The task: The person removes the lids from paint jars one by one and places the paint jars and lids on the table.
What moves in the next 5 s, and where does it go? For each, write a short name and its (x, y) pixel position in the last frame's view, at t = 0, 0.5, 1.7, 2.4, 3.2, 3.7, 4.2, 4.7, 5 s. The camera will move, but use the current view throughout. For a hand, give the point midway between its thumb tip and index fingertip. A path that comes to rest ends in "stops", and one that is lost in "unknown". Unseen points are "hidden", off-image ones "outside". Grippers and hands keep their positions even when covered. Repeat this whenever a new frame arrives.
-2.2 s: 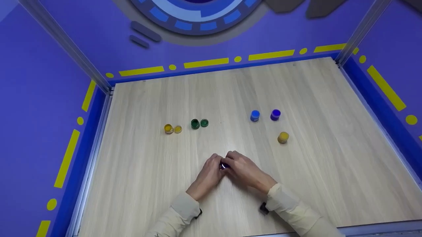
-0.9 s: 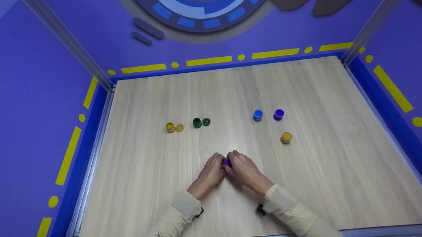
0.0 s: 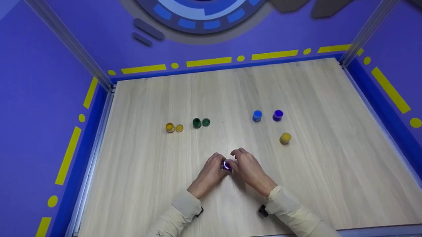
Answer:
right hand: (232, 160) (227, 166) (228, 164) (227, 167) (230, 159) (226, 166) (226, 170) (229, 160) (226, 164)

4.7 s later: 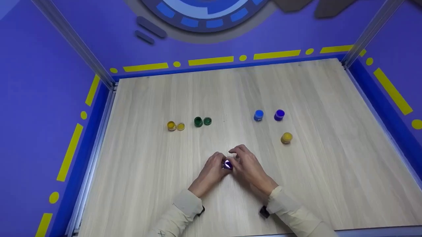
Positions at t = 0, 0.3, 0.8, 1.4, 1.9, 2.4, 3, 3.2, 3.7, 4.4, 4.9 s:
dark blue paint jar: (227, 165) (227, 164) (225, 164) (227, 165) (226, 165) (228, 165) (228, 164) (228, 163) (230, 153) (229, 136) (228, 128)
dark blue jar lid: (228, 164) (228, 162) (227, 162) (229, 164) (232, 161) (238, 159) (239, 158) (241, 157) (246, 157) stops
left hand: (231, 168) (228, 166) (227, 167) (229, 168) (230, 168) (231, 167) (231, 167) (232, 166) (232, 156) (231, 140) (230, 132)
right hand: (230, 158) (227, 163) (226, 165) (229, 166) (230, 164) (237, 161) (240, 161) (242, 161) (245, 159) stops

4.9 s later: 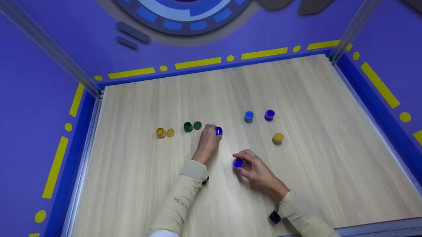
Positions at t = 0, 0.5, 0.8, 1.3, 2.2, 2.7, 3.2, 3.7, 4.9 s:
dark blue paint jar: (219, 131) (217, 124) (217, 121) stops
dark blue jar lid: (238, 163) (239, 163) (239, 163) (237, 161) (229, 128) (226, 118) stops
left hand: (220, 135) (220, 129) (219, 126) stops
right hand: (238, 165) (237, 165) (237, 165) (236, 164) (228, 130) (227, 121) (227, 121) (225, 123) (240, 113)

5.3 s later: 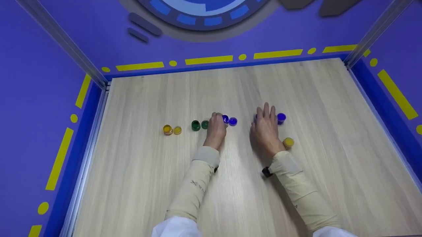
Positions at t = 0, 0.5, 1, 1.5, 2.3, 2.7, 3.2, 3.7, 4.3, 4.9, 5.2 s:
light blue paint jar: (255, 118) (255, 122) (255, 125) (254, 134) (251, 151) (244, 164) (236, 173) (231, 175) (227, 175) stops
left hand: (227, 124) (227, 124) (227, 124) (226, 125) (235, 150) (239, 168) (236, 175) (230, 178) stops
right hand: (258, 118) (258, 121) (259, 128) (259, 137) (254, 155) (246, 168) (237, 176) (234, 178) (231, 176) (227, 177) (228, 180)

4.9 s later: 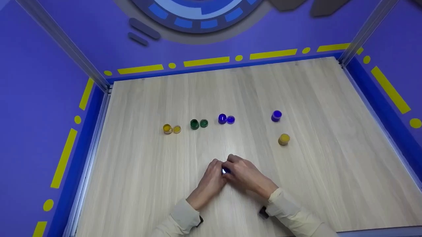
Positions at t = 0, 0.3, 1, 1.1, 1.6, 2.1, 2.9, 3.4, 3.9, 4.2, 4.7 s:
right hand: (225, 173) (226, 176) (230, 165) (229, 166) (225, 171) (226, 174) (229, 165) (225, 172) (226, 177) (227, 173) (228, 166)

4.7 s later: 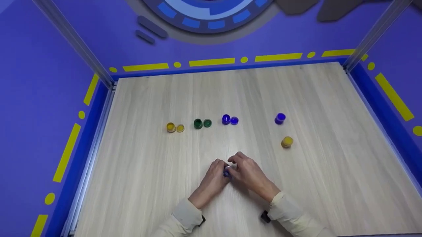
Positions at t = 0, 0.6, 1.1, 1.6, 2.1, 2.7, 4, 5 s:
right hand: (230, 167) (227, 175) (227, 176) (232, 166) (229, 172) (228, 175) (228, 172) (229, 170)

